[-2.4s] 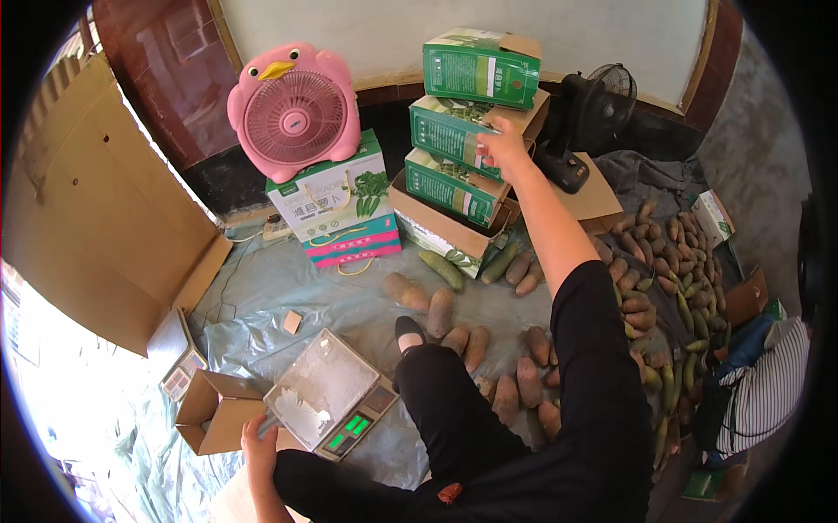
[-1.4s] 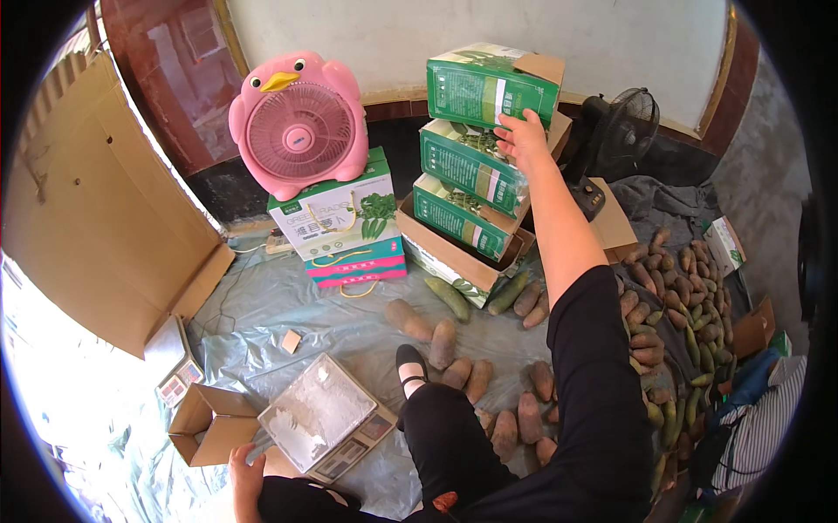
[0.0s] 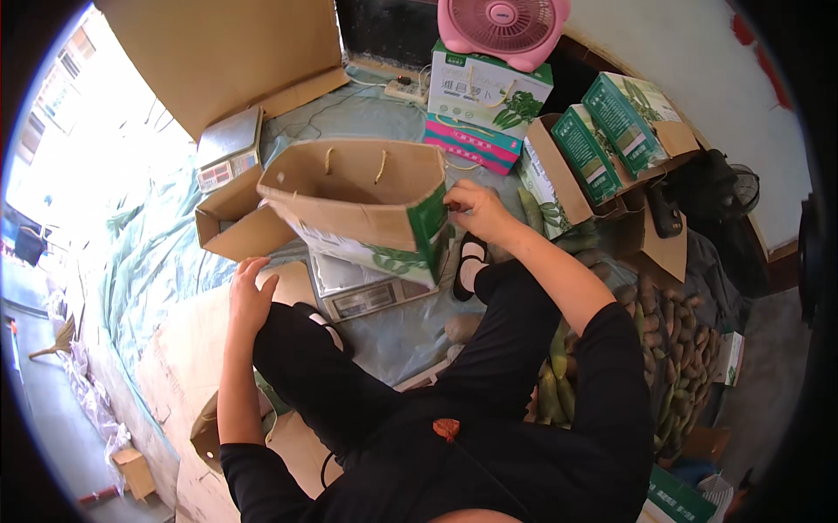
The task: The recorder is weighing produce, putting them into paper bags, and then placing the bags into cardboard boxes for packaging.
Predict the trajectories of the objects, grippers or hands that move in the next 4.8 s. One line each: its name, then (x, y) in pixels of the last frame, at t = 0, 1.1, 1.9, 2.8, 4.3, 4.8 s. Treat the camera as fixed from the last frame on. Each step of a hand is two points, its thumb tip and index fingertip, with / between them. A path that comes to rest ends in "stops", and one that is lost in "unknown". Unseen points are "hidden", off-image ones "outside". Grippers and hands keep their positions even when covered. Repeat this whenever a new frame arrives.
green and white paper carton with yellow handles: (356, 209) (364, 202) (359, 225) (370, 226) (364, 222) (347, 231)
long green radish: hidden hidden hidden (550, 343) (532, 298) (378, 195)
left hand: (274, 278)/(267, 261) (285, 271)/(280, 254) (278, 272)/(277, 253) (315, 278)/(315, 254) (321, 276)/(331, 267) (317, 277)/(327, 269)
right hand: (450, 221)/(444, 201) (463, 200)/(459, 201) (464, 171)/(459, 166) (525, 375)/(527, 374) (533, 303)/(532, 300) (412, 226)/(411, 199)

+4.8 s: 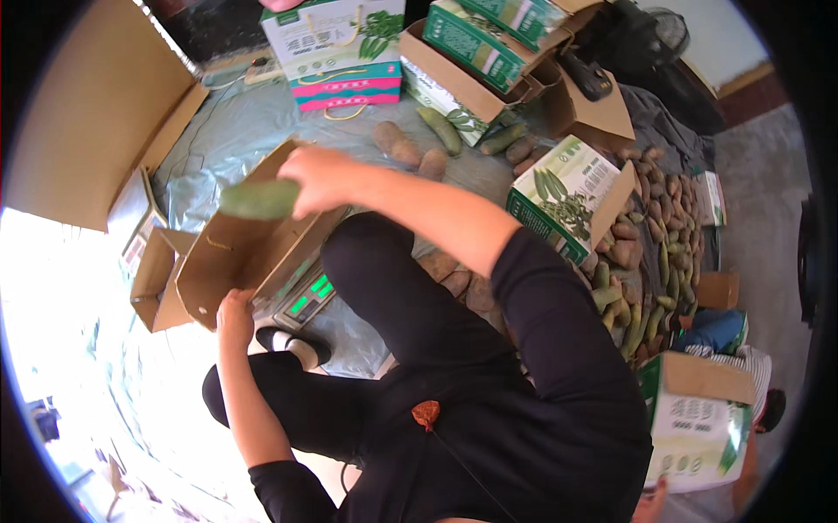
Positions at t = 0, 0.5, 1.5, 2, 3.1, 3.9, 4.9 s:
green and white paper carton with yellow handles: (251, 248) (255, 241) (272, 229) (263, 231) (260, 233) (265, 230) (266, 228)
green and white printed paper carton: (694, 421) (694, 421) (694, 421) (694, 421) (600, 148) (584, 155) (611, 165)
right hand: (302, 215)/(290, 187) (261, 227)/(249, 205) (517, 237)/(517, 229) (596, 223)/(600, 230) (558, 185)/(576, 195) (538, 204)/(577, 211) (604, 234)/(601, 224)

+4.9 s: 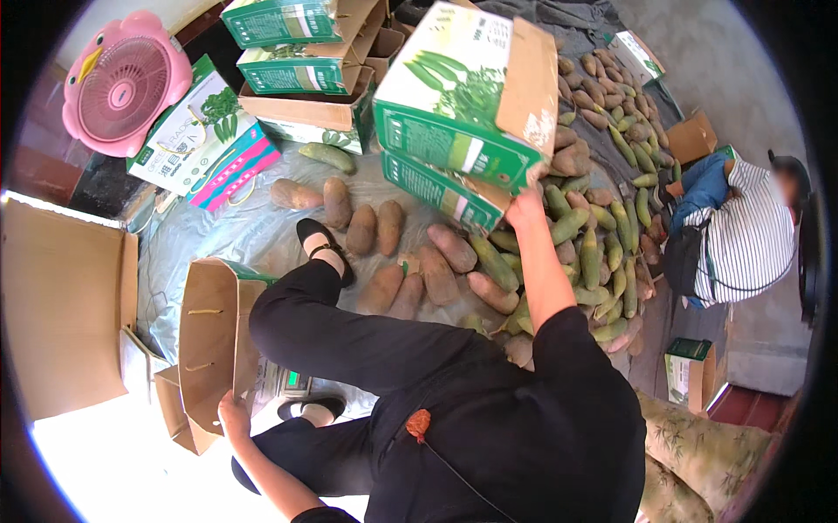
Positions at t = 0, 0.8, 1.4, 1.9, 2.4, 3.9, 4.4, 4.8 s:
green and white printed paper carton: (467, 98) (454, 117) stops
small green radish: hidden (544, 279) (544, 279) (534, 294) (530, 311) hidden hidden hidden
right hand: (518, 164)/(512, 155) (473, 273)/(473, 265) (534, 276)/(530, 268) (538, 273)/(536, 267) (559, 279)/(555, 251) (243, 274)/(230, 259) (501, 253)/(509, 237) (501, 281)/(514, 258)

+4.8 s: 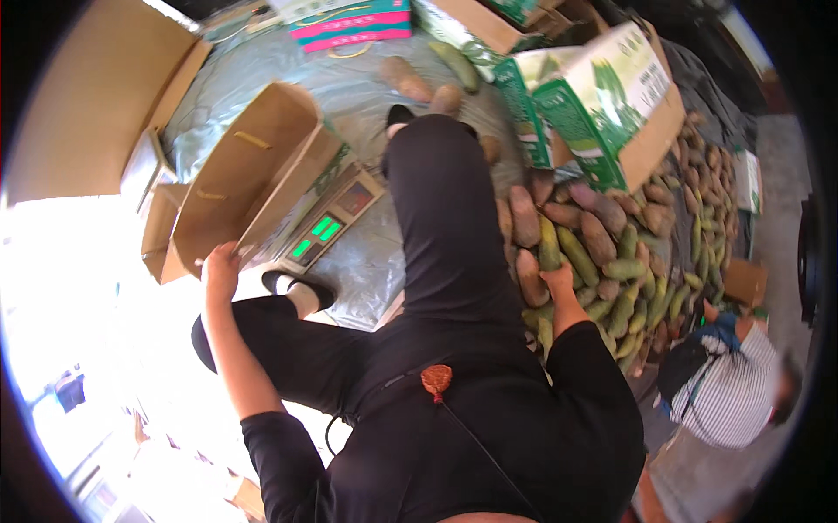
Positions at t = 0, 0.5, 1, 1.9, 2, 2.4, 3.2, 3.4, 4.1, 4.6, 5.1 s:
green and white paper carton with yellow handles: (255, 180) (251, 183) (250, 187) (260, 179) (255, 185) (271, 167) (253, 176) (255, 180) stops
long yellow-green radish: (549, 246) (557, 259) (495, 114) (280, 174) stops
plump reddish-brown radish: (530, 277) (530, 277) (530, 277) (530, 277) (530, 277) (530, 277) (527, 279) (522, 274) (527, 220) (357, 68) (246, 207)
left hand: (236, 260)/(236, 246) (240, 261)/(248, 246) (236, 261)/(250, 246) (237, 251)/(242, 238) (234, 255)/(238, 241) (250, 244)/(246, 230) (243, 259)/(235, 241) (248, 258)/(240, 240) (249, 259)/(242, 245) (250, 258)/(246, 245) (241, 252)/(241, 244)
right hand: (541, 274)/(562, 262) (563, 275)/(561, 276) (531, 157)/(529, 130) (454, 113)/(456, 91) (480, 151)/(484, 136) (523, 261)/(530, 259) (524, 273)/(537, 257) (515, 284)/(527, 263) (523, 232)/(539, 199) (341, 93)/(359, 29) (348, 105)/(350, 90)

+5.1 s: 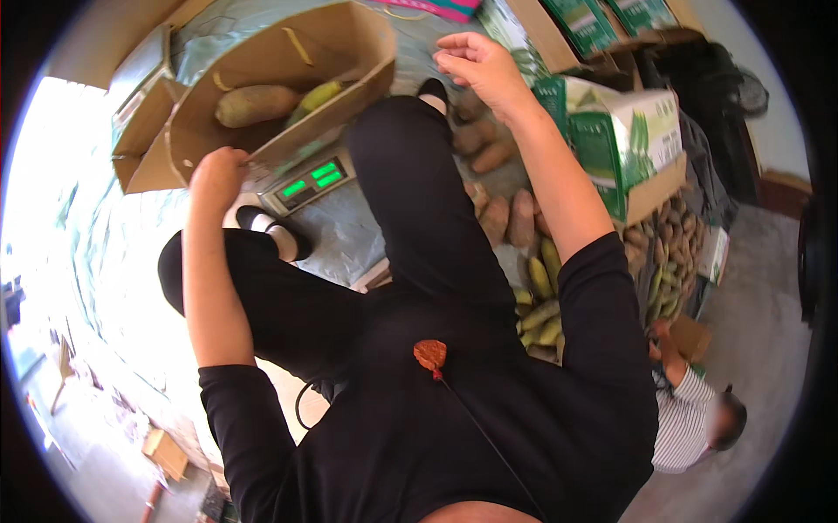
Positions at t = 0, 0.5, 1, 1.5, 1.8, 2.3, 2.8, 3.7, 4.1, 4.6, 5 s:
pale green radish: (525, 338) (525, 338) (525, 338) (519, 309) (532, 280) (501, 42) hidden hidden hidden hidden hidden
curved green radish with thin root: hidden (526, 296) (526, 296) (526, 296) (526, 296) (526, 296) (526, 296) (526, 296) (529, 296) (520, 298) (524, 258)
left hand: (243, 169)/(245, 161) (246, 169)/(243, 156) (241, 170)/(240, 152) (251, 174)/(245, 158) (254, 173)/(249, 159) (254, 174)/(251, 156) (253, 172)/(250, 153) (241, 165)/(236, 143) (239, 168)/(237, 144) (251, 173)/(248, 148) (251, 176)/(247, 150)
right hand: (441, 56)/(441, 43) (530, 246)/(532, 235) (509, 318)/(520, 314) (501, 321)/(519, 311) (523, 278)/(538, 264) (514, 51)/(541, 7) (370, 43)/(379, 15) (505, 301)/(504, 290) (491, 305)/(485, 291) (492, 295)/(490, 288) (520, 271)/(532, 252)

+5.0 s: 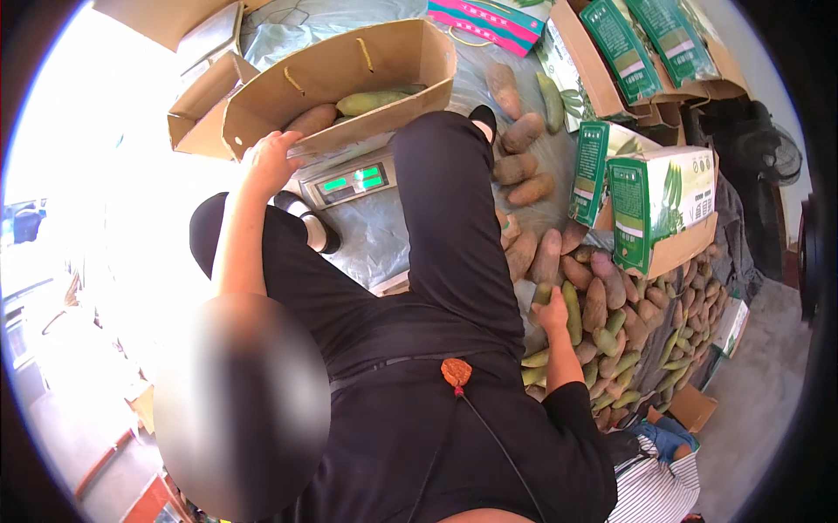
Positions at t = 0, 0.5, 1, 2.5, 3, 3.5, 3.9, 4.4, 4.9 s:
curved green radish with thin root: (542, 297) (576, 94) (347, 104) (347, 104) (347, 104) (347, 104) (347, 104) (347, 104) hidden
large pinkish-brown radish: hidden hidden hidden hidden (522, 351) (570, 258) (528, 86) (356, 78) (356, 78)
right hand: (536, 309)/(551, 292) (573, 110)/(600, 65) (406, 65)/(410, 33) (491, 374)/(491, 346) (505, 360)/(520, 336) (583, 270)/(594, 259) (578, 107)/(574, 90) (494, 93)/(497, 83) (503, 293)/(502, 295)

